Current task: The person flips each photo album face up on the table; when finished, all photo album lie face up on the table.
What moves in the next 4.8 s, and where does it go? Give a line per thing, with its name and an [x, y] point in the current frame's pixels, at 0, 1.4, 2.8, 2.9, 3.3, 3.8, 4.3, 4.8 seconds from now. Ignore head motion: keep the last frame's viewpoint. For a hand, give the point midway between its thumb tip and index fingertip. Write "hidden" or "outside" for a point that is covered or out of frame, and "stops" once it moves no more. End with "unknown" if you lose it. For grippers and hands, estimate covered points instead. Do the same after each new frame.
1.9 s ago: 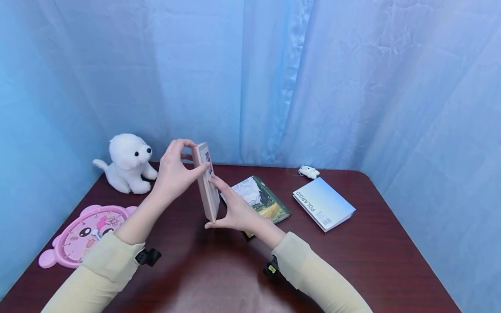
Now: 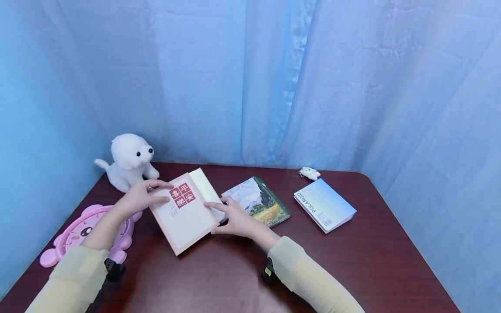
left hand: [176, 191] [188, 193] [255, 191] [257, 191] [260, 188] [261, 187] [261, 186] [264, 184]
right hand: [213, 215] [217, 219] [282, 208] [283, 208] [283, 208] [282, 207] [283, 207] [288, 203]

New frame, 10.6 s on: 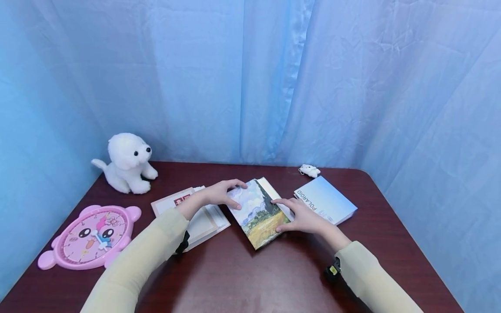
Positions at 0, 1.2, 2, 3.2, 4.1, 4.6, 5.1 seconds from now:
left hand: [249, 196] [249, 199] [278, 196] [303, 204] [302, 209] [301, 209] [301, 192]
right hand: [277, 214] [276, 218] [312, 198] [340, 199] [338, 199] [336, 194] [332, 195]

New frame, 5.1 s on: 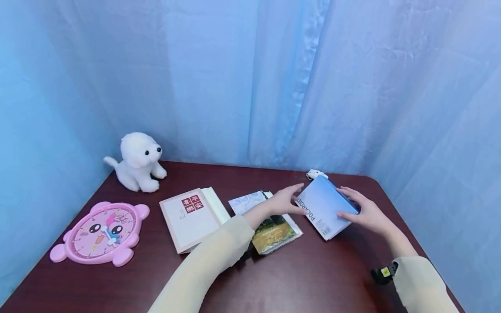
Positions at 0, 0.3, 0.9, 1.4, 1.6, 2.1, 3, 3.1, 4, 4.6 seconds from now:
blue and white Polaroid photo album: [326, 208] [324, 208] [318, 208] [321, 200] [320, 195] [318, 195] [320, 207] [320, 209] [325, 216] [327, 218]
left hand: [309, 196] [311, 190] [306, 187] [307, 182] [308, 179] [309, 178] [306, 195] [307, 196] [304, 208] [307, 213]
right hand: [340, 201] [336, 203] [334, 206] [333, 205] [332, 203] [327, 203] [325, 204] [326, 205] [328, 212] [330, 213]

